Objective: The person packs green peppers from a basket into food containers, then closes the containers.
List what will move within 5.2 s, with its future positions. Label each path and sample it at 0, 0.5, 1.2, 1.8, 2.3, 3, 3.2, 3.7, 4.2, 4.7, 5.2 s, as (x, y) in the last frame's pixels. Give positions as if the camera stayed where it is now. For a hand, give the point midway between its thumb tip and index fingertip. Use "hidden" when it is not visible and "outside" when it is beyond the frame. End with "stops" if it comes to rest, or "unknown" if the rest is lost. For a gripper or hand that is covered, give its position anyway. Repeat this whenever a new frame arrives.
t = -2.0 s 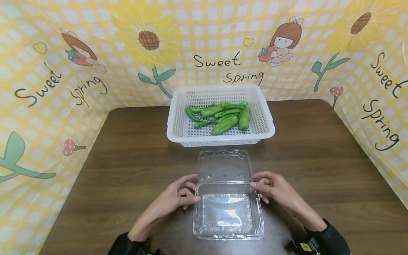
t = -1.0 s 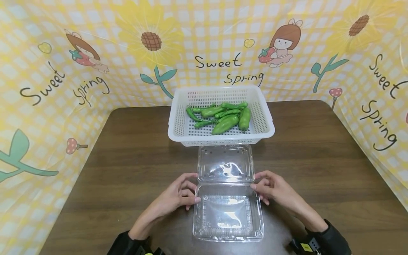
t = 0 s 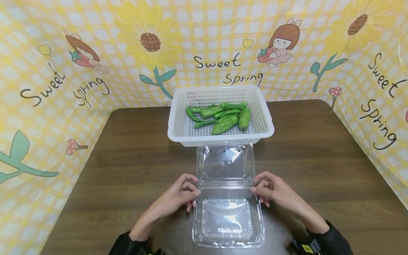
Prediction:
clear plastic clamshell container: (227, 195) (227, 196) (225, 193) (222, 191) (217, 188) (210, 185) (208, 184) (201, 183) (194, 181) (189, 179) (185, 178)
left hand: (194, 187) (194, 187) (194, 186) (191, 183) (188, 181) (182, 177) (180, 177) (174, 176) (167, 175) (164, 175) (161, 174)
right hand: (245, 186) (244, 186) (240, 185) (237, 180) (232, 176) (225, 172) (224, 171) (217, 169) (210, 166) (205, 164) (201, 163)

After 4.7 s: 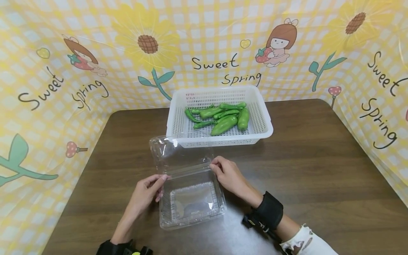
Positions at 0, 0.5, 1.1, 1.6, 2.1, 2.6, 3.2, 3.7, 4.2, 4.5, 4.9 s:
clear plastic clamshell container: (188, 181) (183, 179) (181, 178) (178, 177) stops
left hand: (162, 177) (160, 175) (158, 173) (156, 173) stops
right hand: (204, 165) (199, 164) (197, 162) (194, 160) (194, 159) (198, 151) (206, 106) (215, 93) (219, 96) (220, 97) (223, 104)

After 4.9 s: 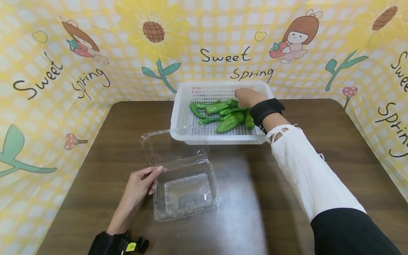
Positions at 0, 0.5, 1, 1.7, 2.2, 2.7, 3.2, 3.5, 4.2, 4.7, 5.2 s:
right hand: (231, 100) (234, 105) (233, 107) (231, 108) (229, 107) (228, 107) (228, 105) (226, 105) (226, 107) stops

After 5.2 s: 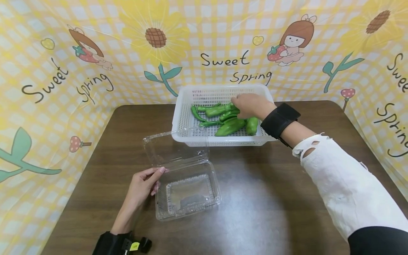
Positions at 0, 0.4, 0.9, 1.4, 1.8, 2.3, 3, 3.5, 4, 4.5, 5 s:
pair of slender green peppers: (232, 112) (232, 115) (235, 119) (236, 125) (237, 128) (233, 136) (218, 153) (206, 164) (194, 173) (185, 182) (183, 187)
right hand: (228, 110) (230, 115) (231, 121) (231, 125) (232, 130) (229, 138) (217, 154) (204, 163) (194, 171) (185, 178) (182, 183)

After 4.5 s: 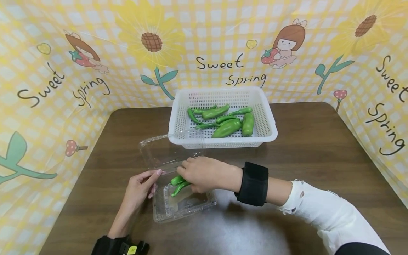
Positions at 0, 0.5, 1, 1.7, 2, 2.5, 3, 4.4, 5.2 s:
pair of slender green peppers: (182, 183) (180, 189) (181, 190) (179, 191) (176, 192) (174, 192) (174, 192) (176, 190) (183, 185)
right hand: (181, 180) (179, 185) (182, 183) (179, 184) (177, 186) (176, 184) (175, 184) (176, 180) (186, 147)

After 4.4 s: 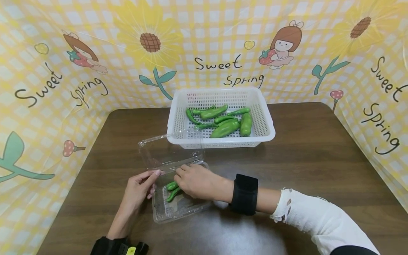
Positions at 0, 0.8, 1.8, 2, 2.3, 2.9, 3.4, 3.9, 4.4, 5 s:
pair of slender green peppers: (175, 190) (182, 185) stops
right hand: (175, 180) (185, 147) (208, 103) (211, 100) (213, 100) (216, 111) (216, 119) stops

